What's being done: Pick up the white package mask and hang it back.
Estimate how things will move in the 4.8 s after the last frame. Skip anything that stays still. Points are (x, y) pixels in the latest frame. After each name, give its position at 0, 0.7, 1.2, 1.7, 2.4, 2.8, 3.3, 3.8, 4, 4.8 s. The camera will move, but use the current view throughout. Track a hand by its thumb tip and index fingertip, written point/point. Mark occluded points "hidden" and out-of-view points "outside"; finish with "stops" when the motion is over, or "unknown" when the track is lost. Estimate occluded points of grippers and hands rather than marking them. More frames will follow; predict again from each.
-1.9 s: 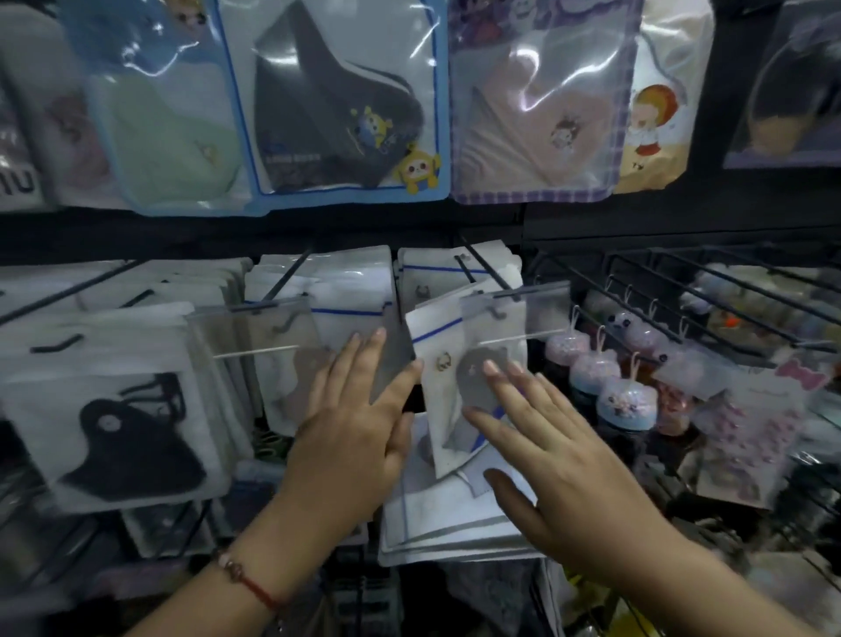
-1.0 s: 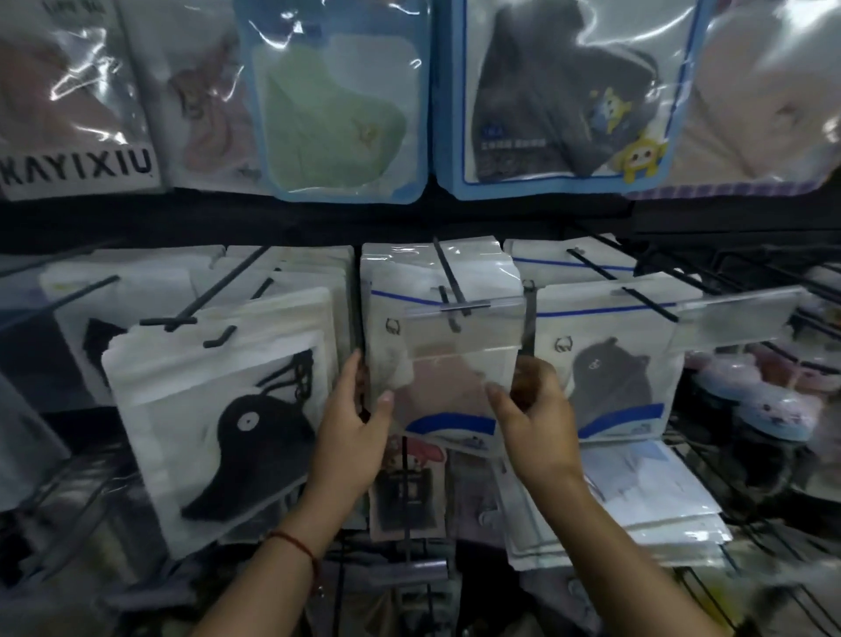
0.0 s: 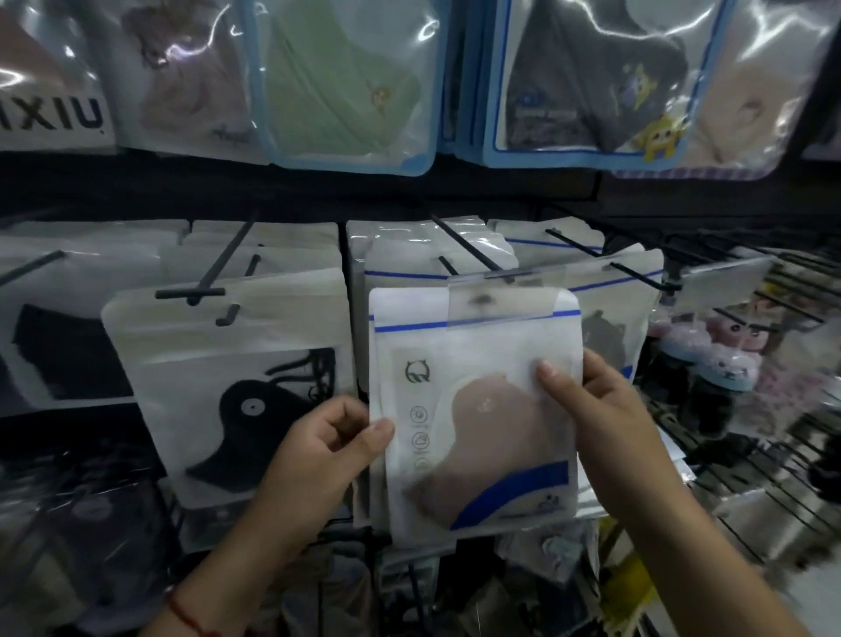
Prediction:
white package with pink mask, dark blue stripe: (480, 414) (572, 506) (678, 508) (741, 448) (785, 435) (792, 435) (781, 430) (808, 439) (808, 440) (739, 358)
white package with pink mask, dark blue stripe: hidden hidden (641, 385) (670, 354) (673, 331) (633, 326) (686, 326) (659, 313) (659, 313) hidden
left hand: (396, 421)/(384, 440) (495, 418)/(505, 434) (623, 400)/(600, 410) (640, 349)/(682, 319) (667, 302)/(683, 275) (619, 303)/(629, 277) (680, 310)/(667, 286) (687, 365)/(710, 338) (685, 375)/(721, 344) (635, 307)/(684, 269)
right hand: (543, 366)/(527, 348) (593, 439)/(605, 378) (652, 425)/(640, 403) (716, 379)/(692, 377) (739, 352)/(727, 357) (732, 351)/(716, 359) (718, 350)/(714, 360) (713, 350)/(701, 357) (714, 351)/(700, 357) (721, 349)/(699, 295)

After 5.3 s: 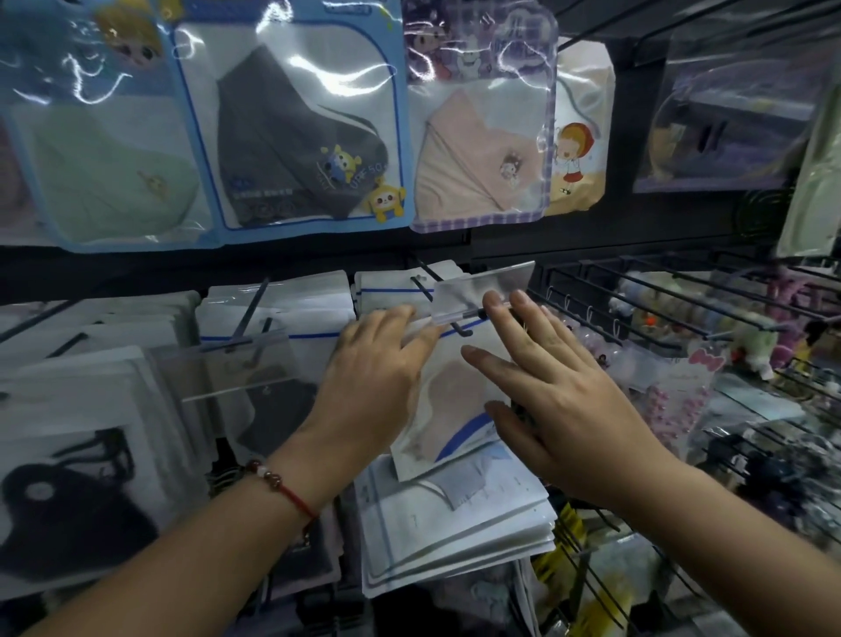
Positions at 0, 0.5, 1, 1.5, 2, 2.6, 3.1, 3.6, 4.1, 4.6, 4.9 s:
white package with pink mask, dark blue stripe: (447, 401) (417, 391) (417, 391) (417, 391) (417, 391) (417, 391) (417, 391) (417, 391) (417, 391) (417, 391) hidden
white package with grey mask, dark blue stripe: (269, 401) (269, 401) (269, 401) (269, 401) (278, 397) (281, 445) (276, 537) (343, 556) (473, 569) (493, 495) (506, 476)
white package with dark grey mask, dark blue stripe: hidden hidden hidden hidden hidden hidden hidden hidden (429, 441) (395, 469) (461, 376)
left hand: (402, 368)/(426, 319) (340, 460)/(343, 406) (255, 447)/(244, 397) (279, 481)/(269, 419) (262, 428)/(208, 388) (214, 452)/(214, 466) (173, 518)/(194, 446) (320, 486)/(306, 505) (407, 427)/(412, 450) (406, 398)/(433, 392) (431, 355)/(462, 329)
right hand: (492, 399)/(470, 347) (428, 470)/(416, 401) (338, 455)/(335, 392) (379, 476)/(379, 416) (335, 424)/(357, 379) (347, 404)/(350, 405) (337, 498)/(346, 452) (384, 498)/(411, 405) (487, 455)/(481, 445) (515, 426)/(505, 424) (518, 391)/(518, 389)

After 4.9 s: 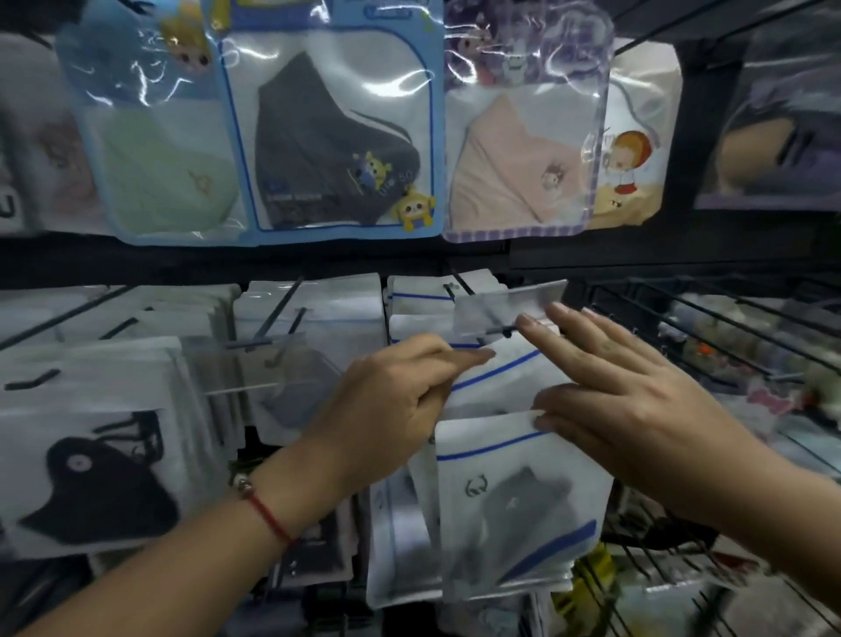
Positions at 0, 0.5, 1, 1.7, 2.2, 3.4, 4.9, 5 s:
white package with grey mask, dark blue stripe: (519, 506) (518, 496) (525, 504) (480, 424) (492, 439) (464, 403) stops
white package with dark grey mask, dark blue stripe: (480, 394) (479, 388) (471, 375) hidden hidden hidden hidden hidden
white package with light grey mask, pale blue stripe: (481, 517) (481, 517) (481, 517) (481, 517) (481, 517) (468, 525) outside outside
left hand: (450, 370)/(486, 346) (435, 353)/(453, 335) (488, 449)/(506, 401) (432, 386)/(482, 338) (458, 369)/(486, 332) (436, 564)/(434, 522) (267, 635)/(287, 620) outside/(285, 613)
right hand: (539, 418)/(540, 414) (524, 416)/(534, 425) (521, 418)/(530, 427) (534, 405)/(511, 343) (531, 415)/(510, 354) (524, 557)/(515, 521) outside outside

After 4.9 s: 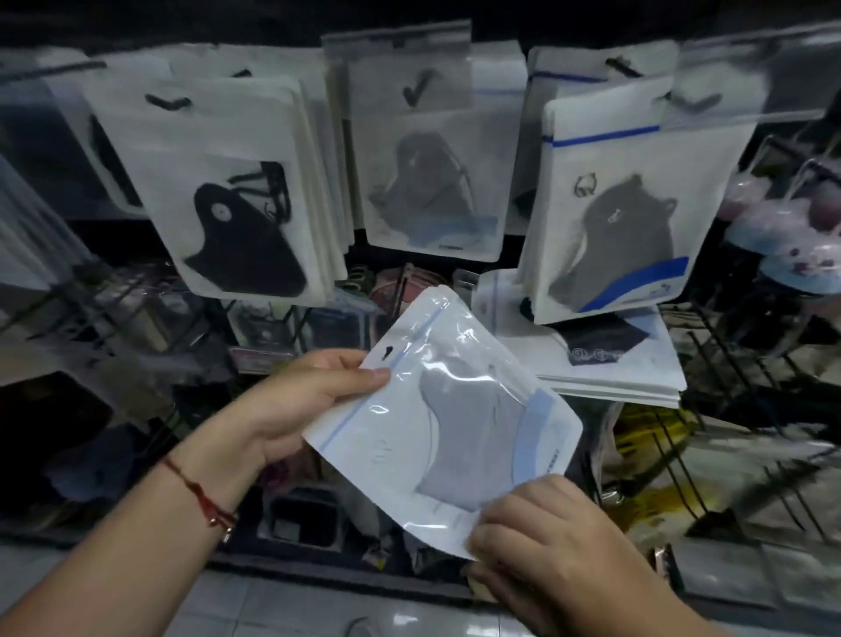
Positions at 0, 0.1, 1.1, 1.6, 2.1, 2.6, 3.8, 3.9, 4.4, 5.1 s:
white package with light grey mask, pale blue stripe: (453, 420) (438, 416) (301, 359) (345, 279) (353, 257) (355, 243) (371, 247) (375, 249) (377, 230) (397, 224)
white package with pale pink mask, pale blue stripe: hidden hidden (367, 233) (367, 187) (397, 154) (409, 159) (367, 108) (367, 108) (367, 108) hidden
left hand: (390, 380)/(401, 379) (388, 379)/(401, 372) (342, 272)/(321, 274) (334, 187)/(339, 193) (359, 108)/(397, 63) (372, 114)/(406, 81) (348, 177)/(383, 143) (358, 196)/(390, 157) (353, 160)/(391, 121) (371, 127)/(402, 88)
right hand: (470, 553)/(481, 546) (446, 562)/(447, 527) (388, 269)/(397, 271) (417, 215)/(425, 222) (419, 175)/(448, 195) (417, 171)/(445, 193) (413, 171)/(437, 188) (410, 169)/(434, 190) (432, 184)/(417, 106) (419, 179)/(417, 101)

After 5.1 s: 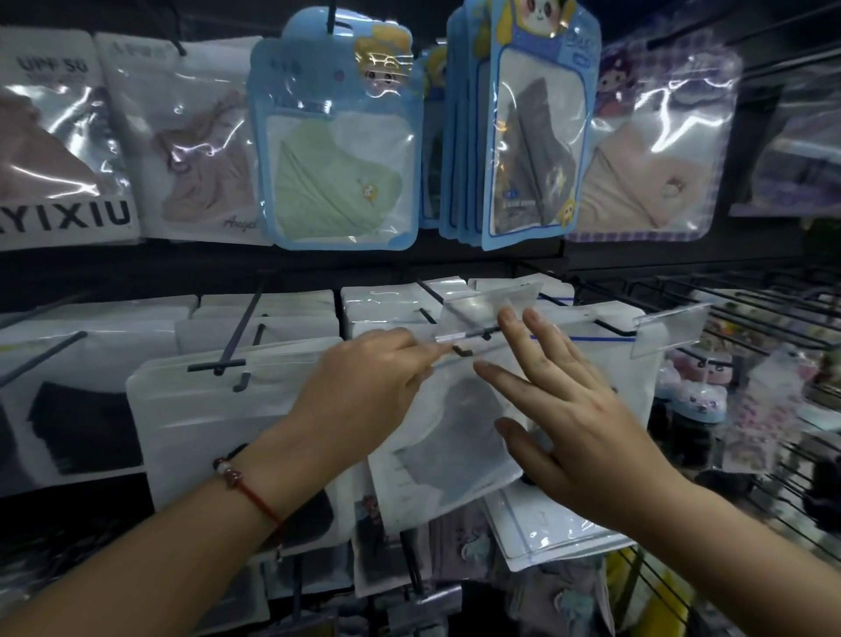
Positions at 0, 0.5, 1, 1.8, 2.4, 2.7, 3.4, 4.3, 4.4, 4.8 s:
white package with light grey mask, pale blue stripe: (447, 440) (447, 411) (433, 399) stops
white package with black mask, pale blue stripe: (545, 519) (545, 519) (545, 519) (576, 502) (607, 566) (578, 604) outside (589, 548) (581, 536) (483, 512)
white package with pink mask, pale blue stripe: hidden hidden hidden hidden hidden hidden outside (489, 590) (469, 554) (446, 440)
left hand: (422, 369)/(447, 341) (425, 403)/(435, 355) (535, 556)/(525, 519) (542, 538)/(531, 529) (519, 564)/(481, 543) (513, 619)/(509, 594) outside (499, 485)/(504, 461) (490, 467)/(491, 436) (417, 411)/(436, 385)
right hand: (501, 415)/(482, 358) (518, 425)/(489, 368) (610, 530)/(584, 486) (624, 542)/(604, 487) (696, 602)/(652, 580) outside outside/(600, 592) (627, 481)/(593, 468) (598, 462)/(573, 455) (532, 441)/(508, 445)

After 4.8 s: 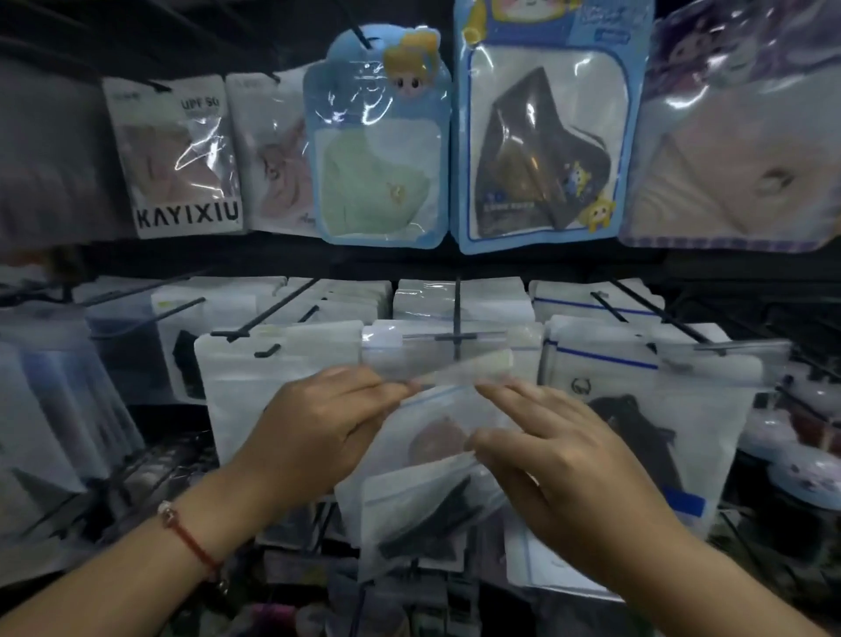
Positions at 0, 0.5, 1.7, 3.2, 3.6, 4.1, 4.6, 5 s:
white package with black mask, pale blue stripe: (431, 512) (392, 516) (417, 495) (442, 447) (457, 428) (439, 404) stops
white package with pink mask, pale blue stripe: (420, 436) (406, 439) (452, 405) (404, 342) hidden hidden hidden hidden
left hand: (392, 403)/(416, 383) (386, 390)/(412, 373) (418, 357)/(445, 342) (412, 385)/(444, 365) (414, 370)/(442, 339) (428, 505)/(446, 442) (515, 617)/(530, 538) (512, 581)/(539, 558)
right hand: (488, 458)/(471, 456) (438, 465)/(444, 472) (445, 431)/(467, 442) (472, 424)/(450, 368) (469, 430)/(455, 384) (477, 496)/(480, 422) (606, 631)/(624, 572) (682, 630)/(666, 578)

